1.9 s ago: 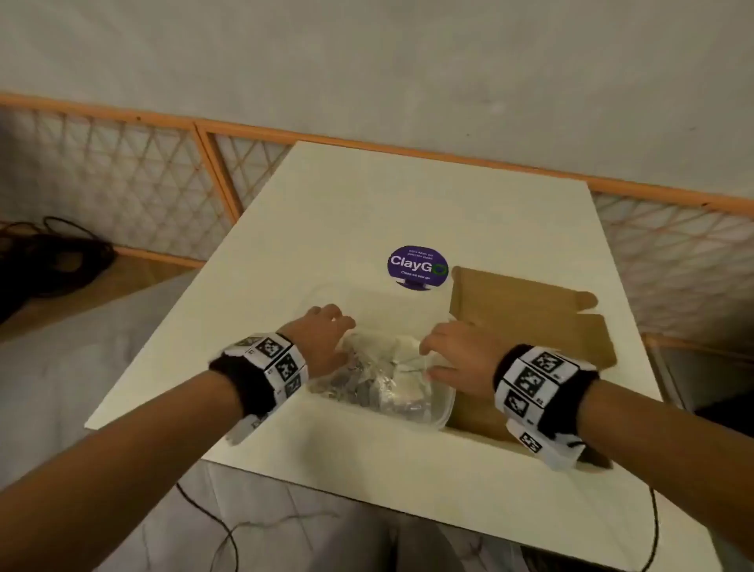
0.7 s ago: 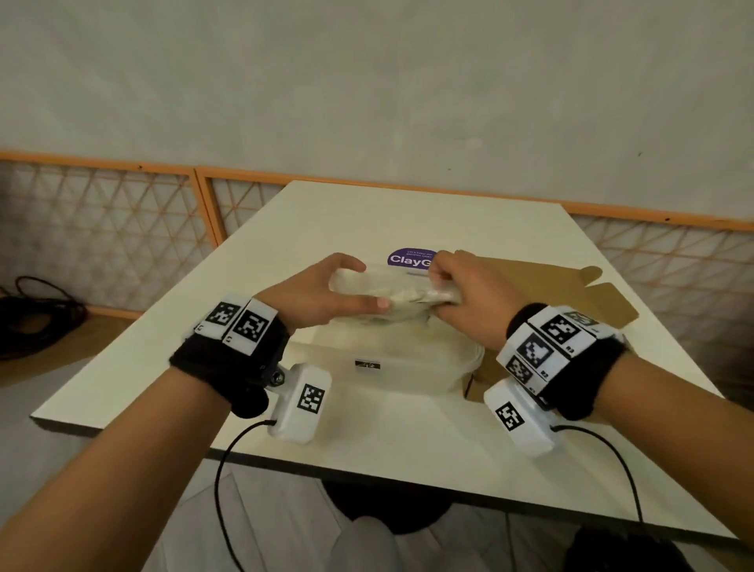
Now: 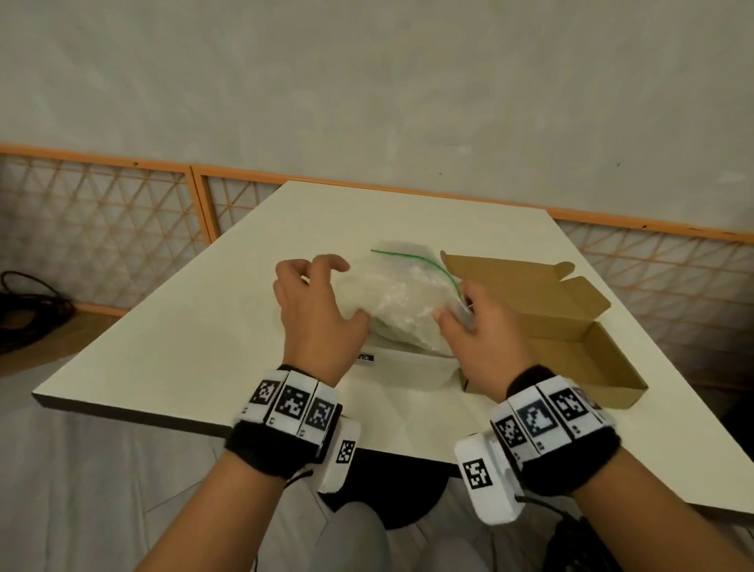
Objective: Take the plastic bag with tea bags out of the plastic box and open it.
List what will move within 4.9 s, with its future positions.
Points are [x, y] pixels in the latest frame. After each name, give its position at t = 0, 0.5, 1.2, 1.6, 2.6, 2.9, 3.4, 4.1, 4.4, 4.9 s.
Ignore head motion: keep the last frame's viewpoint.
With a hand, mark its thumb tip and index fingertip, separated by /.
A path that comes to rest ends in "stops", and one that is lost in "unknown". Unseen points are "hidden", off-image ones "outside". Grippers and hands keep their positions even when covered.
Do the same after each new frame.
clear plastic zip bag with green seal: [403, 297] [393, 313] [385, 316] [390, 336] [375, 315] [374, 306] [375, 312] [380, 317] [375, 316] [382, 321]
left hand: [357, 310]/[348, 271] [393, 332]/[392, 336] [391, 337]/[396, 329] [388, 356]/[378, 362] [376, 340]/[372, 337] [377, 333]/[378, 333] [381, 336]/[382, 339] [379, 341]/[387, 345] [389, 336]/[381, 360] [381, 338]/[380, 347]
right hand: [437, 307]/[446, 305] [395, 381]/[397, 365] [403, 379]/[400, 363] [428, 364]/[417, 358] [387, 359]/[386, 341] [385, 342]/[379, 337] [394, 335]/[385, 337] [400, 334]/[395, 345] [384, 362]/[381, 345] [399, 337]/[395, 342]

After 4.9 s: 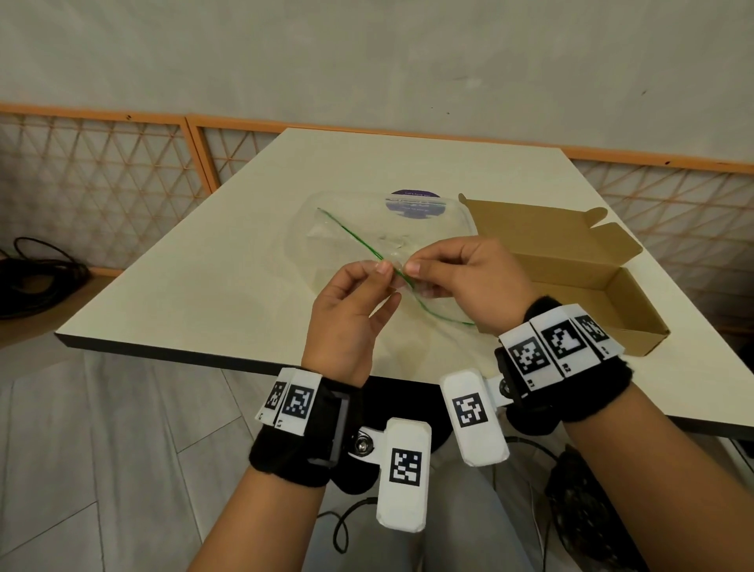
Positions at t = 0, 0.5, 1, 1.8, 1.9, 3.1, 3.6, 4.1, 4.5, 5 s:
clear plastic zip bag with green seal: [386, 245] [404, 257] [402, 236] [395, 219] [393, 214] [399, 215] [407, 202] [404, 188] [404, 193] [399, 175]
bunch of white tea bags: hidden hidden [396, 257] [393, 239] [396, 236] [398, 220] [410, 202] [404, 194] [404, 191] [398, 167]
left hand: [387, 266]/[385, 273] [379, 269]/[374, 274] [379, 237]/[378, 244] [335, 191]/[342, 213] [329, 194]/[337, 208] [354, 185]/[358, 191] [366, 175]/[378, 188] [366, 161]/[364, 181] [360, 156]/[360, 173] [354, 153]/[368, 182]
right hand: [405, 264]/[400, 269] [440, 237]/[432, 244] [468, 174]/[463, 184] [453, 210]/[432, 192] [450, 203]/[432, 196] [436, 178]/[412, 188] [437, 172]/[420, 188] [444, 155]/[435, 164] [446, 170]/[446, 176] [456, 148]/[449, 177]

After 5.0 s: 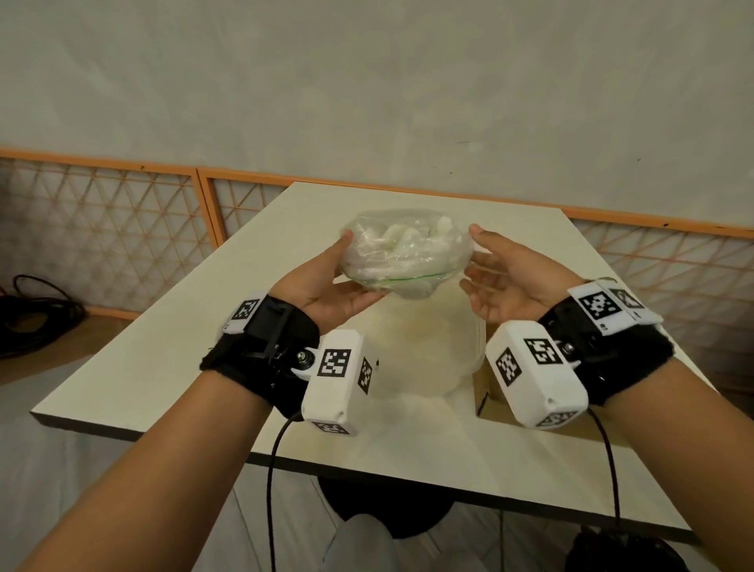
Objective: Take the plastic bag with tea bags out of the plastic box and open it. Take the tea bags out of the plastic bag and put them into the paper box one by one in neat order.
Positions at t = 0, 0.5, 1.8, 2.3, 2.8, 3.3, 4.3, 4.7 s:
clear plastic zip bag with green seal: [406, 252] [391, 244] [403, 262] [397, 271] [406, 292] [416, 297] [412, 331] [412, 331]
bunch of white tea bags: [405, 245] [392, 238] [405, 254] [394, 243] [405, 263] [413, 259] [369, 322] [373, 280]
left hand: [362, 232]/[374, 255] [359, 235]/[372, 253] [368, 230]/[382, 252] [358, 243]/[388, 253] [365, 253]/[381, 273] [384, 277]/[386, 264] [339, 313]/[352, 276] [395, 293]/[380, 272]
right hand: [465, 231]/[457, 256] [461, 221]/[441, 250] [449, 241]/[440, 252] [445, 275]/[439, 260] [390, 283]/[390, 232] [399, 256]/[403, 258] [368, 333]/[359, 301] [379, 273]/[387, 269]

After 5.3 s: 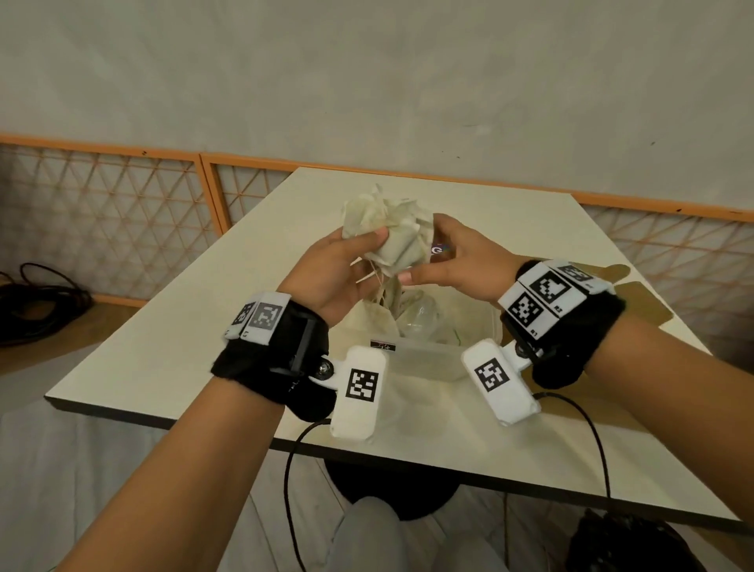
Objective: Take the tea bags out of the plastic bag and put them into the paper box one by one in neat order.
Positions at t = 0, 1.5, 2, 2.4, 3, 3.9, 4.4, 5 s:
bunch of white tea bags: [389, 230] [497, 244] [438, 229] [384, 223] [394, 254] [487, 248] [483, 241] [519, 264]
left hand: [385, 231]/[392, 223] [414, 232]/[421, 240] [462, 225]/[449, 210] [397, 236]/[394, 225] [401, 227]/[406, 233] [512, 212]/[524, 232] [485, 223]/[492, 230] [533, 249]/[535, 247]
right hand: [389, 279]/[403, 227] [476, 238]/[476, 219] [434, 197]/[421, 219] [448, 284]/[436, 302] [449, 257]/[443, 266] [511, 237]/[498, 237] [495, 307]/[491, 272] [558, 291]/[554, 293]

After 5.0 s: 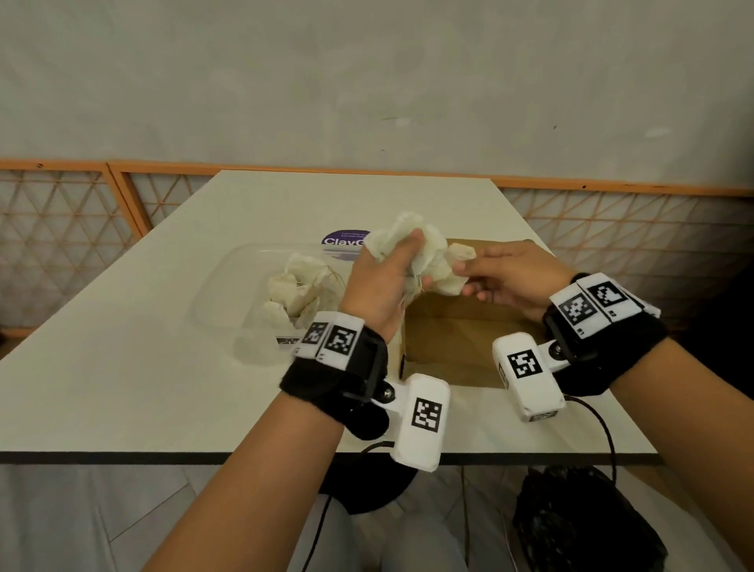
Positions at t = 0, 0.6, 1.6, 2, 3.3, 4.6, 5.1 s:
bunch of white tea bags: [411, 248] [380, 249] [358, 343] [360, 345] [373, 342] [364, 348] [370, 347]
brown paper box: [483, 316] [489, 326] [492, 366] stops
white tea bag: hidden hidden [436, 345] [426, 358] [433, 346] stops
white tea bag: hidden hidden hidden hidden [396, 325] [475, 360] [469, 358]
left hand: [420, 232]/[425, 230] [405, 244]/[397, 241] [379, 330]/[380, 329] [378, 333]/[380, 328] [377, 334]/[369, 316] [367, 330]/[374, 322] [346, 321]/[375, 323]
right hand: [453, 270]/[452, 272] [469, 365]/[460, 369] [437, 330]/[445, 332] [426, 345]/[433, 339] [408, 318]/[398, 315] [469, 343]/[473, 335] [426, 305]/[438, 295]

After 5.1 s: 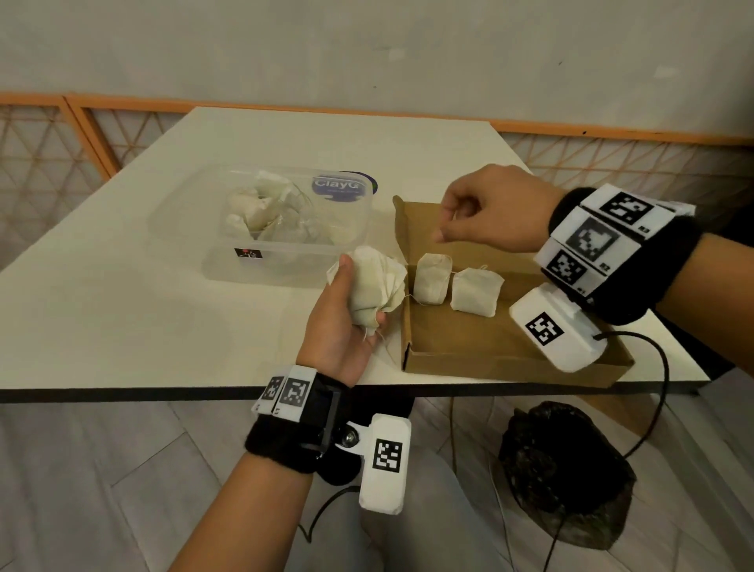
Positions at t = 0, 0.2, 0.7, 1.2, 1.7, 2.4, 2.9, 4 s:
bunch of white tea bags: [370, 283] [382, 295] [384, 287] [379, 280] stops
white tea bag: hidden hidden [385, 246] [506, 255] [493, 297] [535, 326] [495, 316] [511, 325]
left hand: [345, 254]/[374, 259] [338, 250]/[392, 260] [399, 284]/[387, 259] [389, 282]/[379, 261] [394, 284]/[382, 259] [390, 284]/[385, 260] [389, 284]/[382, 257] [388, 281]/[387, 254]
right hand: [430, 235]/[442, 226] [354, 280]/[364, 251] [380, 230]/[375, 230] [497, 247]/[496, 242] [482, 288]/[475, 281] [515, 322]/[513, 323] [487, 300]/[481, 294] [500, 310]/[506, 308]

